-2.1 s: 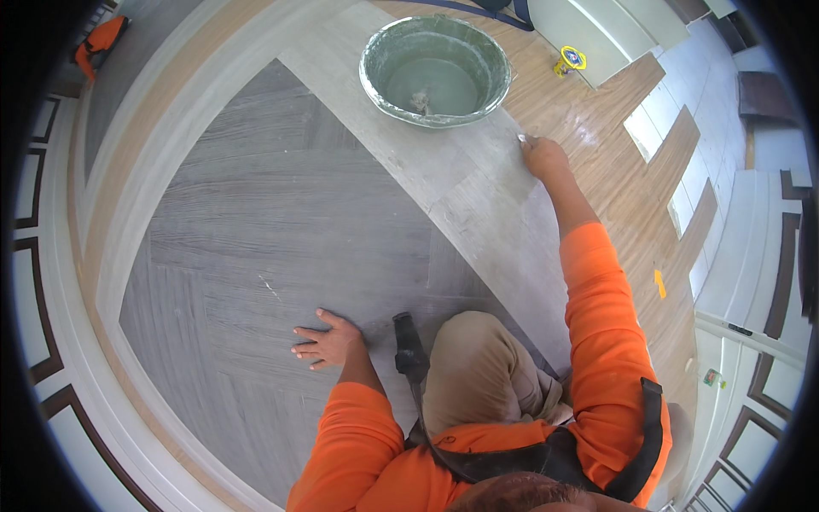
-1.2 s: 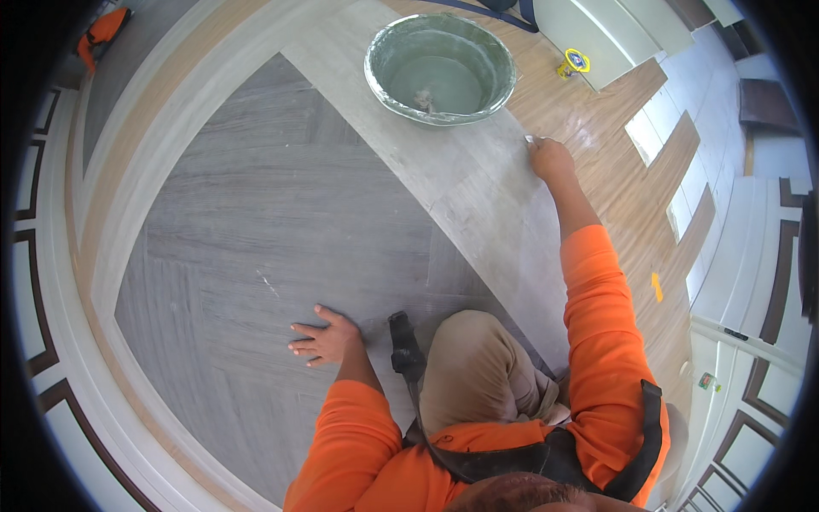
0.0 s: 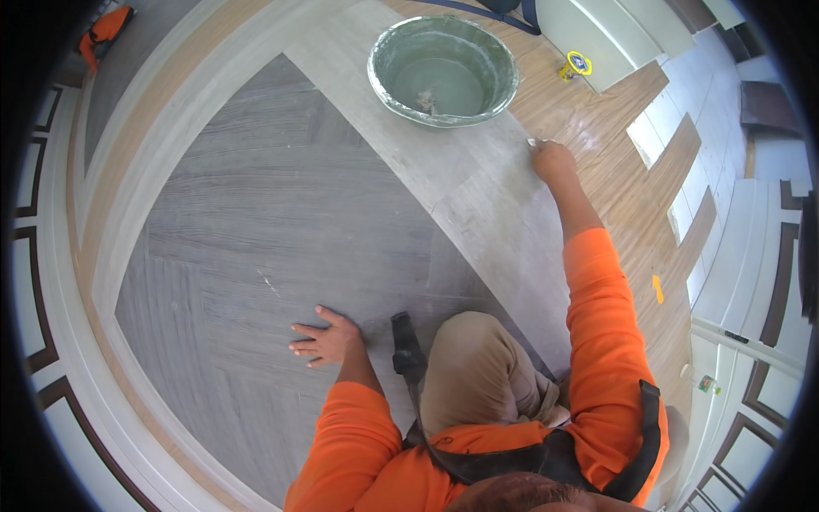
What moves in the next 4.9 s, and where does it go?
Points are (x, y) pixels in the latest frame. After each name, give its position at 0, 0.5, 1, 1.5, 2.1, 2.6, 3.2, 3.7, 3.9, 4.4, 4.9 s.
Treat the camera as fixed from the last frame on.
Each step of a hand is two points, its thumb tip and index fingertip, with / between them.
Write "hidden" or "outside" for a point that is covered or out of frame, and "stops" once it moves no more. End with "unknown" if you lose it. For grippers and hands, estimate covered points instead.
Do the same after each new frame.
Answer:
small metal scraper blade: (534, 143) (531, 137) (517, 135) (518, 157) (509, 137) (504, 144) (508, 137) (505, 153) (519, 140) (521, 139) (530, 147)
right hand: (533, 146)/(536, 144) (532, 141)/(535, 139) (517, 141)/(520, 137) (513, 160)/(517, 157) (508, 140)/(513, 137) (505, 150)/(511, 148) (509, 139)/(512, 134) (505, 159)/(507, 152) (518, 146)/(519, 138) (523, 141)/(525, 138) (528, 150)/(532, 146)

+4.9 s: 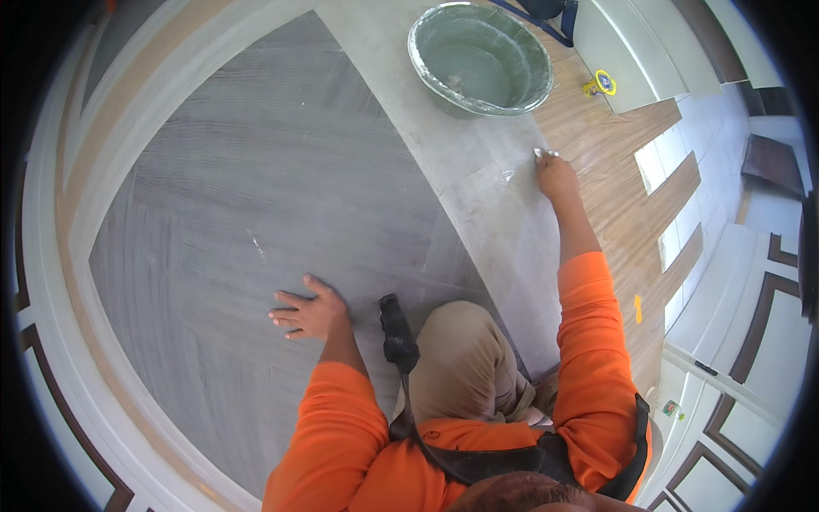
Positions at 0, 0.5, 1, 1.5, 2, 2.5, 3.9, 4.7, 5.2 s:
small metal scraper blade: (541, 154) (539, 144) (533, 144) (514, 132) (536, 173) (530, 160) (528, 143) (544, 182) (555, 196)
right hand: (539, 157)/(542, 153) (538, 149)/(541, 142) (533, 149)/(535, 144) (514, 139)/(513, 133) (533, 179)/(535, 169) (527, 167)/(529, 161) (528, 148)/(530, 147) (539, 191)/(541, 189) (551, 203)/(554, 199)

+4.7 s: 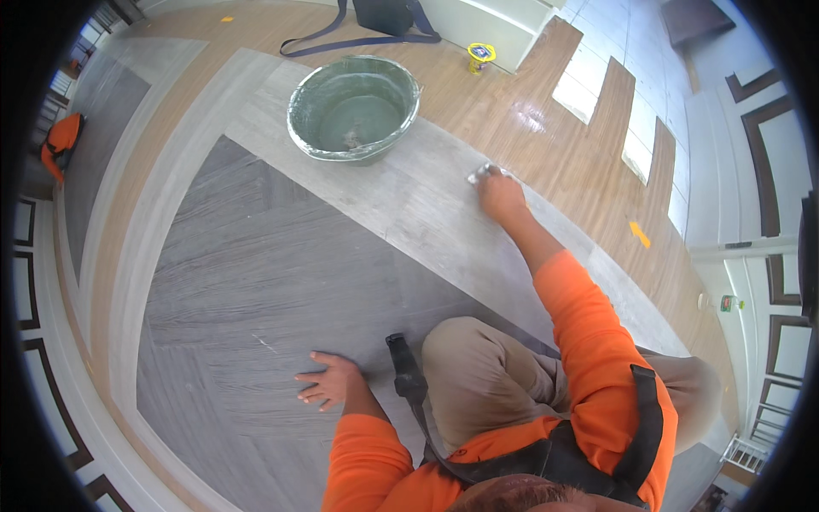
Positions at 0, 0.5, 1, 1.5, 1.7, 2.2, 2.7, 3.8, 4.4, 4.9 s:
small metal scraper blade: (481, 174) (499, 180) (488, 195) (461, 194) (462, 190) (452, 185) (463, 195) (465, 197) (449, 224) (446, 217)
right hand: (480, 185)/(483, 182) (498, 189)/(501, 184) (488, 208)/(491, 203) (459, 203)/(465, 202) (460, 204)/(466, 201) (452, 196)/(456, 191) (463, 204)/(465, 198) (462, 210)/(464, 199) (449, 236)/(449, 220) (448, 229)/(448, 213)

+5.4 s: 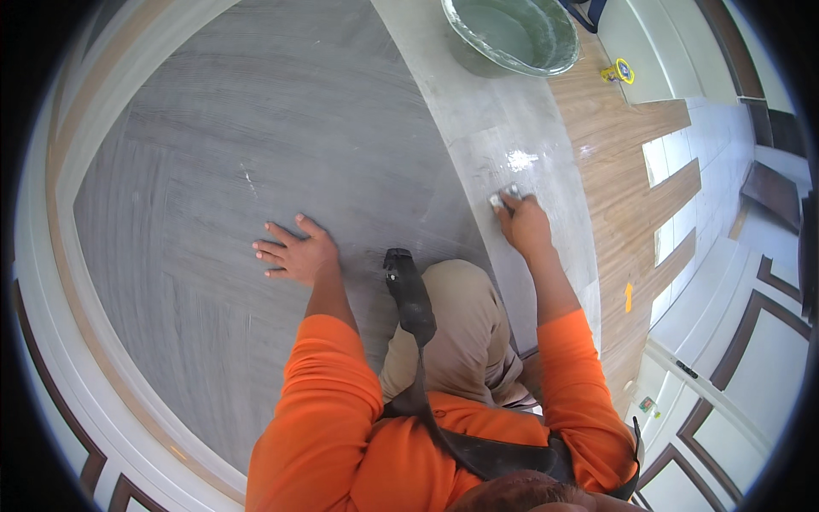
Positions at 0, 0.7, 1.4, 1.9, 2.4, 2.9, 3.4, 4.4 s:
small metal scraper blade: (504, 196) (497, 201) (496, 165) (495, 184) (497, 186) (492, 176) (494, 173) (497, 170)
right hand: (499, 208)/(503, 194) (486, 211)/(492, 196) (488, 177)/(495, 164) (487, 194)/(495, 180) (487, 195)/(494, 183) (488, 187)/(495, 174) stops

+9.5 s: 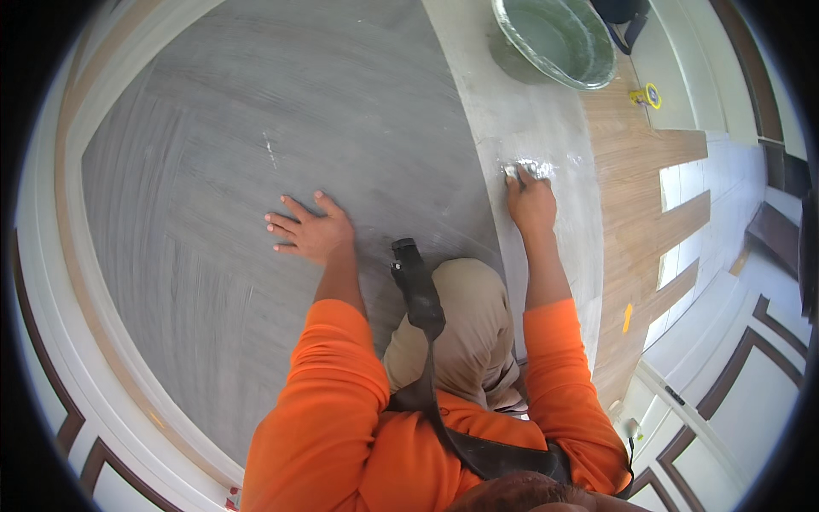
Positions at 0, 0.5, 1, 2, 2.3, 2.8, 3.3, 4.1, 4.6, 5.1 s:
small metal scraper blade: (518, 169) (519, 166) (519, 169) (524, 188) (524, 168) (527, 181) (532, 184) (532, 183) (528, 173) (531, 172)
right hand: (510, 182)/(518, 170) (513, 180)/(522, 168) (512, 182)/(520, 169) (516, 198)/(524, 186) (517, 181)/(525, 169) (520, 190)/(528, 178) (522, 192)/(530, 181) (523, 193)/(531, 180) (522, 187)/(530, 174) (524, 185)/(532, 173)

